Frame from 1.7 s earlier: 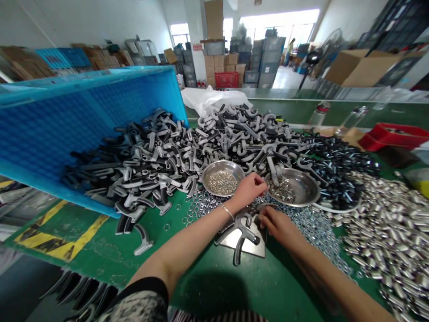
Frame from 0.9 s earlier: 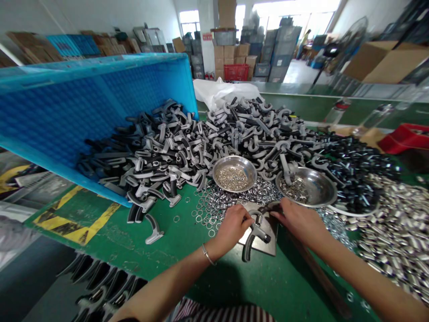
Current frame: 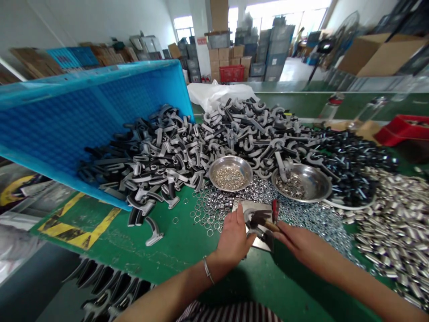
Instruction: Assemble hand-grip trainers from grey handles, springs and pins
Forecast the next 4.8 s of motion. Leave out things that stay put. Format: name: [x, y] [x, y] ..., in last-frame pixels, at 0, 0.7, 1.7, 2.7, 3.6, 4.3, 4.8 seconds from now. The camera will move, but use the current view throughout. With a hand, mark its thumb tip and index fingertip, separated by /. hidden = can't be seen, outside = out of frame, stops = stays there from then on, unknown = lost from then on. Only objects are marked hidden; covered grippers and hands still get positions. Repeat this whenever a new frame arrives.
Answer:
wooden-handled claw hammer: [278, 230] [276, 236] hidden [332, 256] stops
red-handled screwdriver: [275, 213] [275, 213] [281, 213] [257, 198] [265, 205] [270, 204] [249, 204]
left hand: [256, 232]/[241, 204] [255, 233]/[239, 201] [250, 232]/[246, 217] stops
right hand: [276, 237]/[276, 239] [271, 238]/[271, 239] [281, 214]/[285, 215] [252, 204]/[256, 204] [257, 209]/[261, 210] [264, 209]/[266, 210] [246, 213]/[250, 211]

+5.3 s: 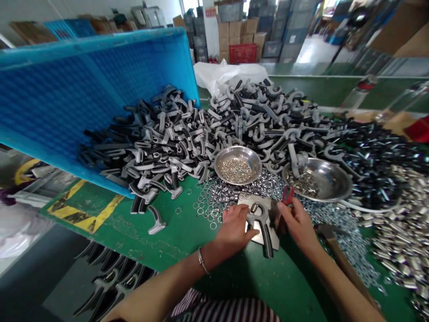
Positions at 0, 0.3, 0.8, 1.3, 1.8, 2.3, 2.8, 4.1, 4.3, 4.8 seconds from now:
red-handled screwdriver: [286, 199] [288, 217] stops
left hand: [258, 233]/[252, 212] [234, 175]/[235, 176] [231, 168]/[233, 167] [249, 202]/[248, 203] [255, 221]/[255, 219] [248, 231]/[258, 220] [247, 222]/[255, 217] [230, 164]/[231, 161] [239, 172]/[240, 172] [246, 222]/[252, 220]
right hand: [277, 208]/[280, 210] [279, 199]/[280, 199] [237, 173]/[241, 171] [249, 166]/[249, 166] [281, 231]/[281, 234] [281, 234]/[282, 242] [278, 233]/[278, 239] [277, 233]/[256, 220] [277, 233]/[256, 219] [282, 232]/[267, 220]

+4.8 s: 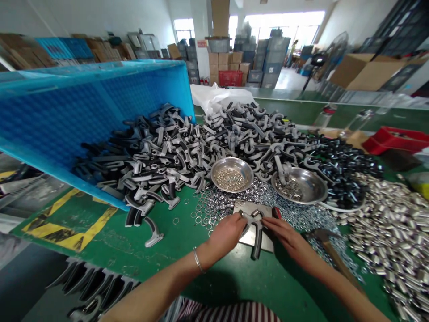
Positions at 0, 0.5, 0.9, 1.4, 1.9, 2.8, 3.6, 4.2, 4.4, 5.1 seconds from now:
grey and black hand-grip trainer: [255, 224] [258, 225] [255, 225] [256, 226] [258, 226] [265, 223] [261, 229] [261, 228] [257, 229] [263, 227]
wooden-handled claw hammer: [336, 259] [336, 259] [336, 259] [336, 259] [336, 259] [336, 259] [306, 238] [283, 223] [281, 238] [303, 249]
left hand: [243, 226]/[249, 223] [251, 214]/[250, 215] [247, 217]/[245, 218] [238, 222]/[242, 222] [256, 207]/[256, 209] [278, 256]/[281, 256] [255, 236]/[258, 234] [257, 226]/[256, 227] [244, 213]/[245, 216] [260, 220]/[256, 223]
right hand: [276, 232]/[262, 222] [283, 238]/[277, 235] [260, 222]/[259, 223] [269, 221]/[267, 222] [270, 231]/[269, 234] [285, 254]/[284, 256] unknown

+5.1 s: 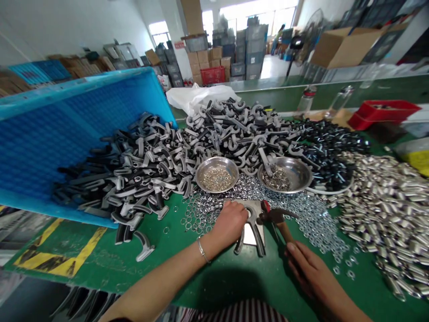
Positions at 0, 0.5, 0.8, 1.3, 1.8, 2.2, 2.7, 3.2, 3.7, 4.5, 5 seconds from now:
grey and black hand-grip trainer: [249, 224] [252, 225] [250, 228] [248, 228] [246, 229] [244, 229] [245, 229] [245, 227] [237, 225] [242, 234] [234, 221]
wooden-handled claw hammer: [289, 240] [287, 246] [288, 247] [287, 247] [278, 235] [268, 229] [271, 229] [293, 239] [311, 270] stops
red-handled screwdriver: [267, 210] [267, 210] [267, 210] [267, 210] [267, 210] [267, 210] [267, 210] [267, 210] [267, 210] [280, 201] [253, 205]
left hand: [247, 216]/[244, 220] [248, 228]/[249, 223] [245, 235]/[250, 224] [242, 234]/[250, 225] [236, 226]/[246, 222] [232, 225]/[232, 225] [235, 224]/[233, 224] [242, 218]/[241, 215] [236, 210]/[236, 208] [251, 215]/[248, 216] [228, 228]/[229, 228]
right hand: [289, 244]/[288, 257] [287, 253]/[289, 269] [287, 253]/[291, 271] [288, 255]/[293, 271] [280, 242]/[285, 252] [270, 235]/[275, 242] [273, 237]/[279, 247] [292, 239]/[288, 254] [276, 216]/[279, 214] [272, 203]/[275, 202] [245, 206]/[248, 206]

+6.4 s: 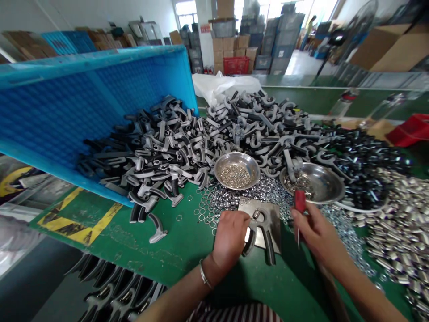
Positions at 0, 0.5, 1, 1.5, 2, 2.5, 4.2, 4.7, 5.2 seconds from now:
grey and black hand-grip trainer: [259, 227] [260, 228] [260, 229] [261, 231] [260, 230] [258, 229] [172, 222] stops
wooden-handled claw hammer: [328, 282] [328, 282] [328, 282] [332, 260] [341, 262] [303, 251] [311, 246] [308, 238] [308, 238]
red-handled screwdriver: [299, 207] [288, 243] stops
left hand: [250, 220]/[250, 221] [259, 221]/[260, 220] [264, 225]/[260, 224] [255, 238]/[267, 230] [252, 229]/[264, 228] [251, 229]/[250, 224] [217, 205]/[223, 203] [250, 202]/[256, 198] [288, 206]/[287, 206]
right hand: [291, 215]/[292, 216] [299, 246]/[294, 240] [300, 250]/[293, 245] [317, 265]/[314, 254] [331, 275]/[328, 261] [303, 264]/[301, 263] [308, 248]/[318, 260] [375, 245]/[358, 236] [373, 221]/[361, 220]

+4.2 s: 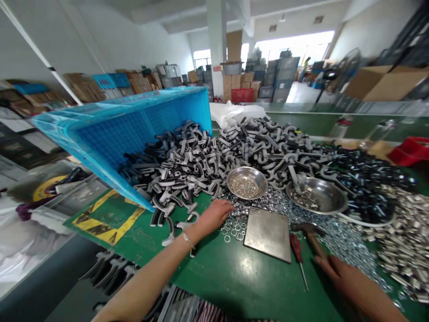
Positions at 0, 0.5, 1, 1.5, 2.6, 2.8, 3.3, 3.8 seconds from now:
small shiny metal sleeve: hidden hidden [365, 233] [311, 239] [286, 225] [287, 224] [264, 225] [263, 227]
left hand: [231, 211]/[235, 210] [259, 212]/[265, 207] [296, 216]/[295, 217] [272, 206]/[273, 207] [284, 210]/[283, 212] [283, 207]/[283, 210] [262, 221]/[262, 223] [261, 230]/[261, 229]
right hand: [318, 257]/[330, 271] [384, 256]/[368, 248] [375, 229]/[366, 229] [315, 236]/[310, 242] [290, 220]/[288, 228] [294, 221]/[291, 223] [268, 219]/[269, 227] [266, 221]/[267, 229]

